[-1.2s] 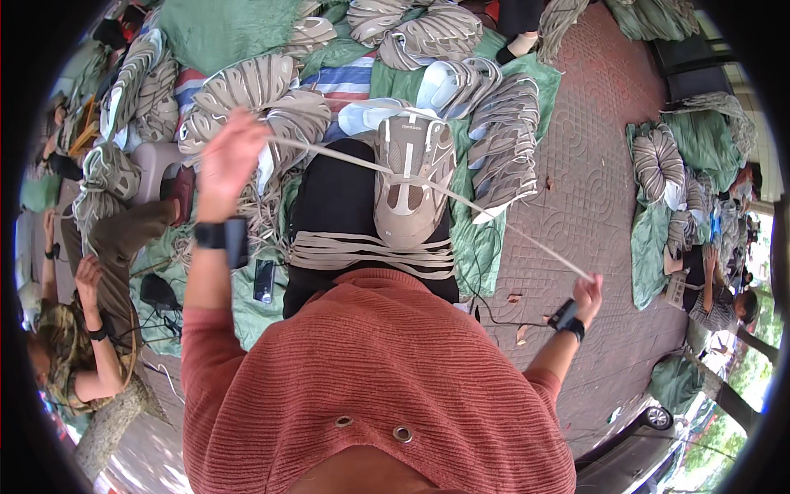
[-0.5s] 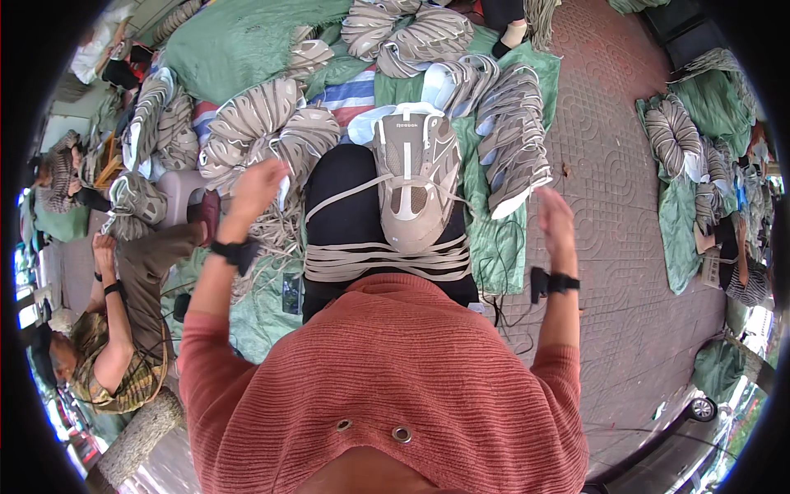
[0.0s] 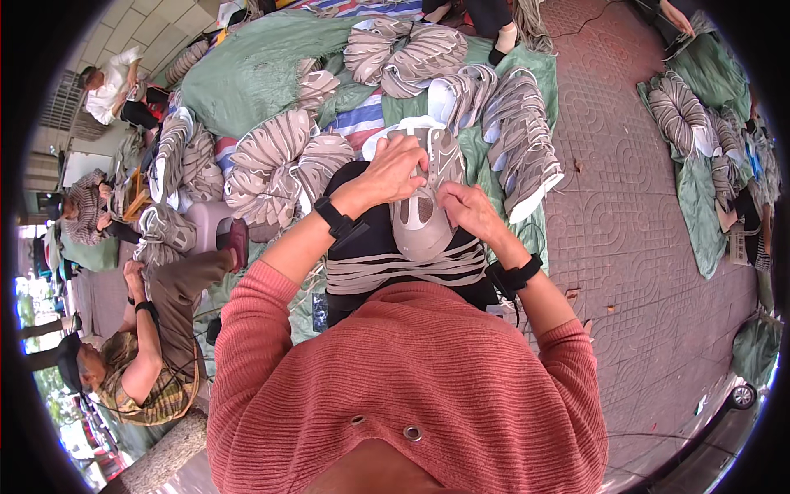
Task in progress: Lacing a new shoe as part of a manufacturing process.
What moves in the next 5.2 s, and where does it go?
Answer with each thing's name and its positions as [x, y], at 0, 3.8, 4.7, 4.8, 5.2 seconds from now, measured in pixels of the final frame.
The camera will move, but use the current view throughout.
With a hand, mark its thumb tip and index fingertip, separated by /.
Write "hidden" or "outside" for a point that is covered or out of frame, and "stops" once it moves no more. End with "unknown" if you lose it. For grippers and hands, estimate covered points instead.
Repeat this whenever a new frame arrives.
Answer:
taupe sneaker upper: [423, 195] [467, 197] [456, 198] stops
flat beige shoelace: [427, 193] [465, 197] [423, 189] stops
left hand: [420, 181]/[420, 170] [223, 242]/[224, 237] [394, 194]/[392, 196] stops
right hand: [443, 200]/[443, 207] [672, 248]/[669, 257] [417, 171]/[407, 174] [418, 172]/[408, 174] [427, 181]/[413, 180]

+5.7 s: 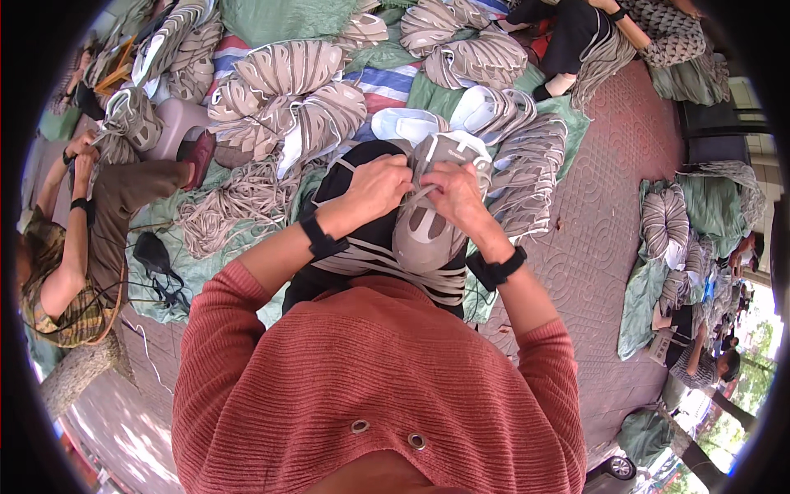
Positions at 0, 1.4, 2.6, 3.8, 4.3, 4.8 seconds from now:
taupe sneaker upper: [437, 204] [421, 197] [430, 200] [434, 199] [441, 204] [442, 190]
flat beige shoelace: [421, 191] [444, 194] [435, 197] [442, 194] [439, 205] [423, 181]
left hand: [409, 185]/[404, 182] [413, 191]/[417, 184] [414, 195]/[415, 180] [423, 186]/[428, 174] [432, 152]/[434, 154] [376, 164]/[368, 167]
right hand: [432, 191]/[426, 186] [616, 196]/[611, 187] [449, 184]/[447, 190] [491, 173]/[481, 181] [530, 206]/[511, 200] [448, 191]/[450, 185]

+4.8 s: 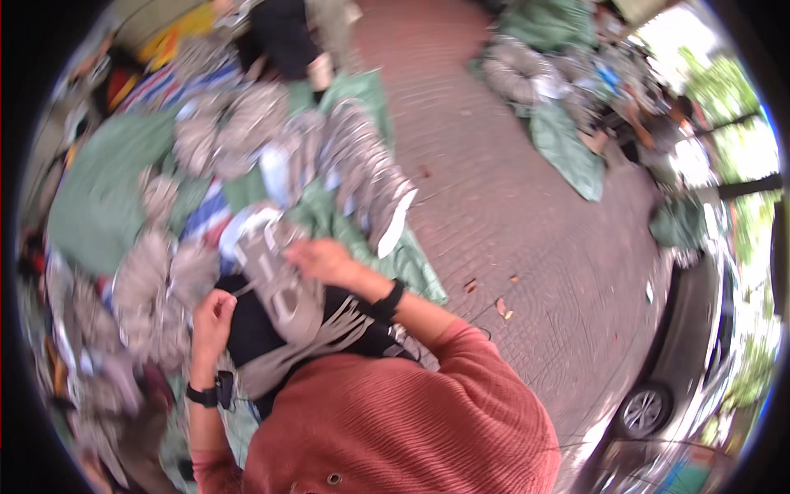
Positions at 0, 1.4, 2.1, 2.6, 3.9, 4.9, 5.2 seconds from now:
taupe sneaker upper: [279, 274] [284, 274] [288, 279] [291, 281] [303, 273] [305, 267] [309, 263]
flat beige shoelace: [274, 274] [287, 270] [278, 267] [291, 265] [294, 273] [244, 292] [241, 296]
left hand: [232, 299]/[232, 304] [281, 274]/[284, 266] [125, 238]/[122, 240] [64, 347]/[62, 347] [279, 275]/[273, 266] [196, 271]/[204, 294] [95, 318]/[96, 309]
right hand: [298, 261]/[297, 254] [303, 268]/[300, 250] [303, 266]/[300, 253] [307, 262]/[302, 254] [313, 261]/[306, 254] [280, 284]/[268, 275] [294, 229]/[294, 235]

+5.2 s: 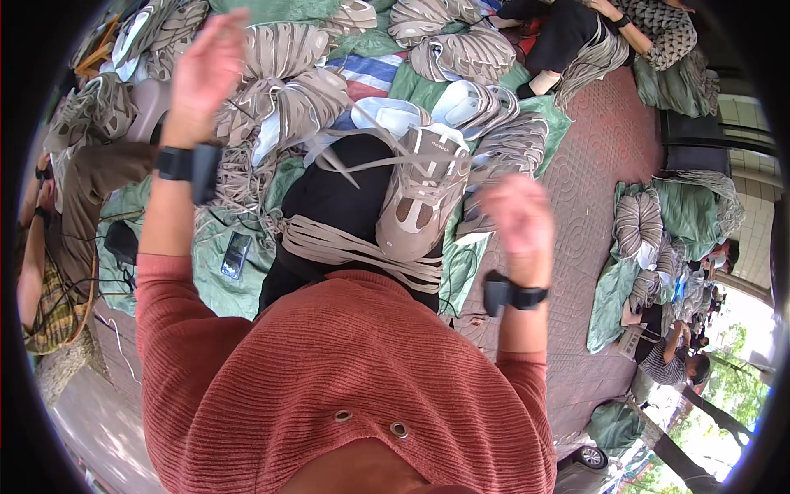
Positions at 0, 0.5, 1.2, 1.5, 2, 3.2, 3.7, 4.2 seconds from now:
taupe sneaker upper: [425, 191] [425, 191] [423, 190] [418, 192] [417, 193] [410, 192] [407, 191] [401, 189]
flat beige shoelace: [421, 178] [420, 182] [418, 182] [406, 181] [408, 176] [408, 179] [434, 189] [405, 178]
left hand: [212, 27]/[225, 22] [107, 155]/[111, 147] [384, 165]/[385, 163] [388, 171]/[386, 170] [394, 171]/[393, 170] [414, 172]/[405, 176] [423, 176]/[420, 174] [248, 149]/[229, 168]
right hand: [507, 185]/[503, 188] [601, 287]/[600, 287] [485, 166]/[483, 161] [428, 166]/[423, 160] [421, 174]/[414, 167] [640, 273]/[644, 268] [503, 190]/[495, 180] [447, 187]/[444, 187]

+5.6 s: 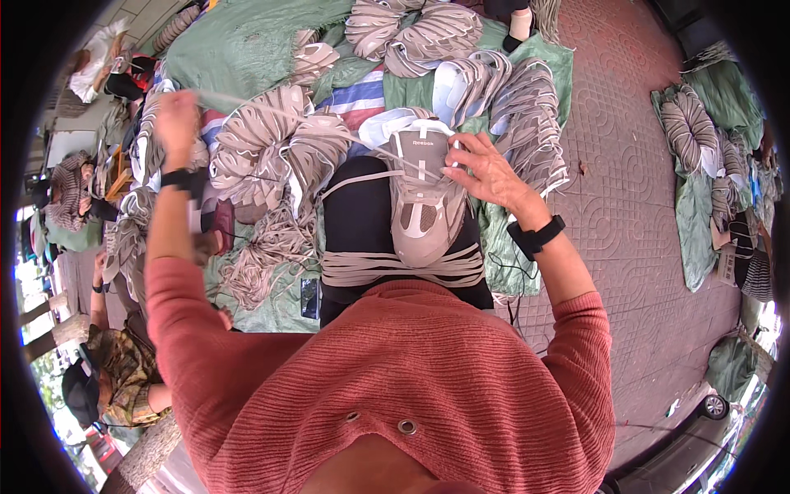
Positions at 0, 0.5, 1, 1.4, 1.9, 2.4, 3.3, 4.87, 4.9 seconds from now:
taupe sneaker upper: [426, 193] [431, 191] [436, 190] [449, 195] [446, 191] [442, 189] [435, 193] [427, 194] [428, 195]
flat beige shoelace: [417, 177] [422, 174] [420, 178] [450, 186] [400, 185] [447, 173] [415, 171] [445, 172] [446, 172]
left hand: [188, 95]/[181, 95] [149, 127]/[153, 128] [192, 100]/[192, 107] [163, 108]/[161, 107] [173, 137]/[178, 133] [254, 168]/[259, 160] [400, 171]/[396, 173] [416, 156]/[412, 155] [417, 152]/[416, 149]
right hand: [449, 175]/[453, 164] [447, 177]/[443, 166] [447, 190]/[443, 186] [462, 182]/[466, 177] [405, 195]/[401, 188] [643, 209]/[641, 209] [420, 160]/[417, 158] [668, 153]/[670, 153] [669, 155]/[672, 155]

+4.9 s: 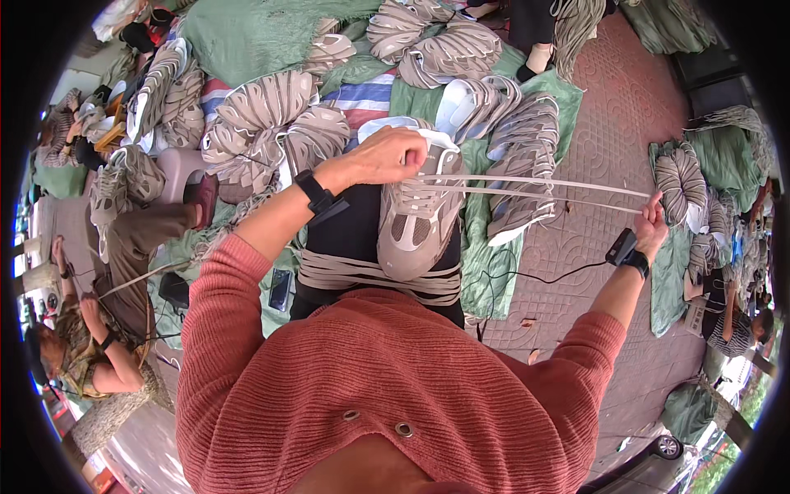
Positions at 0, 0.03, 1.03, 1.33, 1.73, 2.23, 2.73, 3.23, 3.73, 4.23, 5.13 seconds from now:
flat beige shoelace: [434, 186] [435, 187] [416, 196] [426, 199] [426, 201] [428, 202] [417, 193] [418, 185] [413, 186] [428, 189] [426, 189]
left hand: [414, 168]/[411, 166] [416, 165]/[416, 162] [364, 164]/[362, 162] [421, 173]/[424, 165] [423, 188]/[424, 180] [430, 189]/[432, 183] [196, 28]/[191, 24] [171, 49]/[173, 48] [204, 46]/[207, 47] [147, 53]/[153, 44] [377, 139]/[389, 144]
right hand: [655, 204]/[657, 205] [656, 206]/[659, 207] [456, 198]/[446, 202] [458, 195]/[453, 198] [449, 197]/[442, 205] [454, 187]/[466, 173] [449, 182]/[450, 171] [445, 191]/[442, 185] [437, 202]/[436, 196] [443, 193]/[455, 198] [673, 291]/[670, 286]

